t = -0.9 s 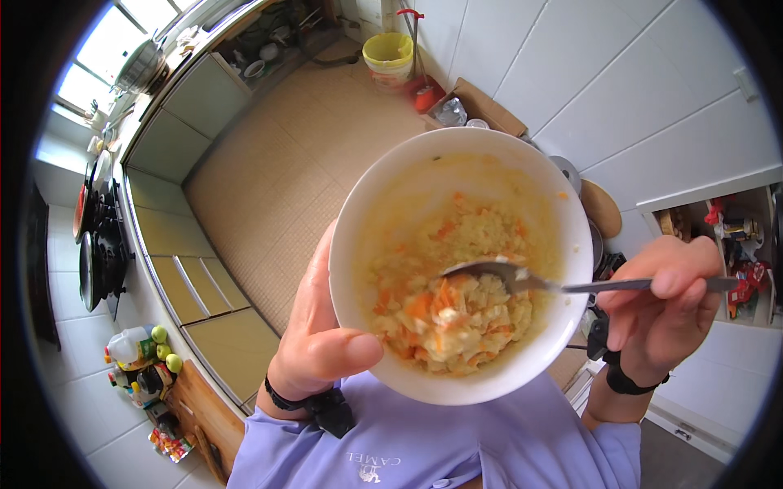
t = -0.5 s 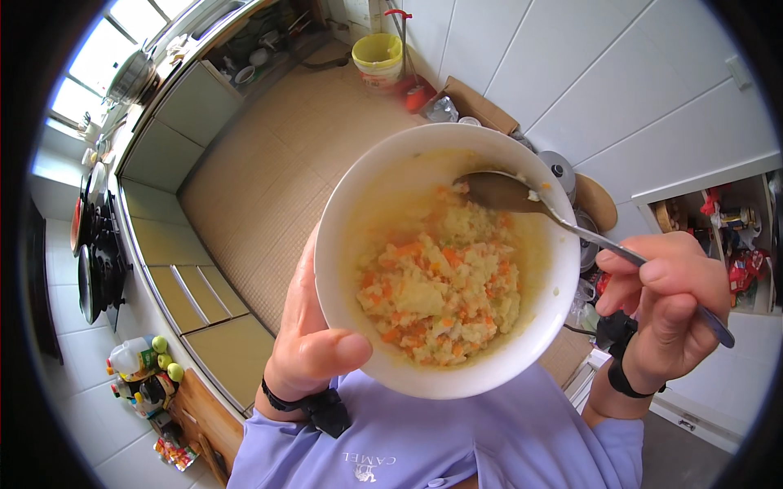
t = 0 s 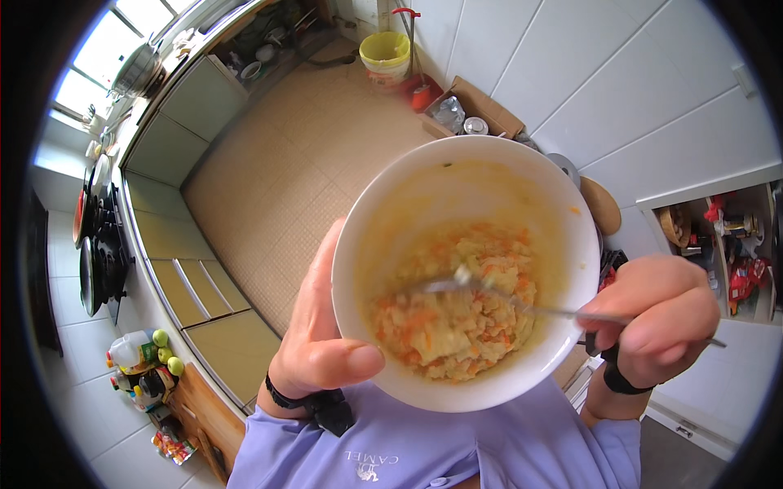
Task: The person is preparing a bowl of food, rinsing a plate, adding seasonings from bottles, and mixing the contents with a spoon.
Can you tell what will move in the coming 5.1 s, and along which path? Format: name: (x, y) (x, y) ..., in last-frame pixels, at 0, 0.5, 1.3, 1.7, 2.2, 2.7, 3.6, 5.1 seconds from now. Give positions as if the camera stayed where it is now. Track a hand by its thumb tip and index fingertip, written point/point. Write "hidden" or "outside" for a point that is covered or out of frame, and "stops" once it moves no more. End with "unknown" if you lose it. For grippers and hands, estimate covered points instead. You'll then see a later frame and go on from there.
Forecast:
white bowl of mashed food: (466, 273) (458, 267) (446, 240) (444, 238) (448, 238) (459, 304) (466, 349) (456, 262)
metal spoon: (544, 311) (541, 315) (568, 300) (530, 273) (544, 286) (619, 317) (668, 408) (585, 330)
left hand: (365, 354)/(384, 215) (366, 346)/(379, 209) (362, 297)/(375, 191) (378, 299)/(380, 192) (380, 298)/(387, 190) (328, 347)/(390, 241) (321, 411)/(397, 267) (328, 314)/(395, 233)
right hand: (668, 372)/(623, 329) (670, 383)/(633, 328) (691, 301)/(635, 285) (630, 223)/(588, 244) (660, 265)/(607, 267) (719, 205)/(696, 224) unknown

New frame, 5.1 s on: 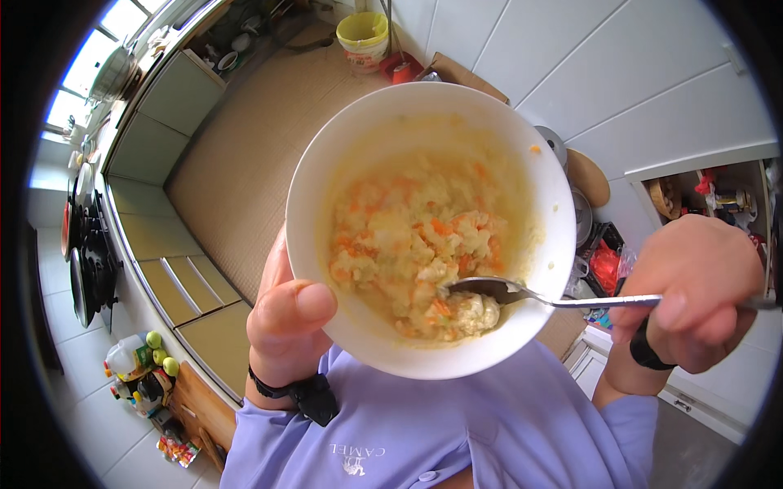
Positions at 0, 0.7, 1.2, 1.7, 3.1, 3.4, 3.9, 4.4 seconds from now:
white bowl of mashed food: (431, 230) (426, 228) (443, 277) (467, 350) (427, 252) (415, 240) (405, 218) (406, 211)
metal spoon: (581, 302) (569, 208) (637, 291) (666, 428) (614, 198) (577, 208) (569, 274) (575, 206)
left hand: (288, 293)/(364, 203) (318, 308)/(349, 186) (307, 353)/(356, 216) (290, 443)/(382, 287) (289, 384)/(345, 208) (294, 333)/(333, 192) (283, 302)/(340, 195) (302, 292)/(327, 175)
right hand: (679, 364)/(649, 304) (697, 173)/(654, 181) (756, 201)/(732, 218) unknown

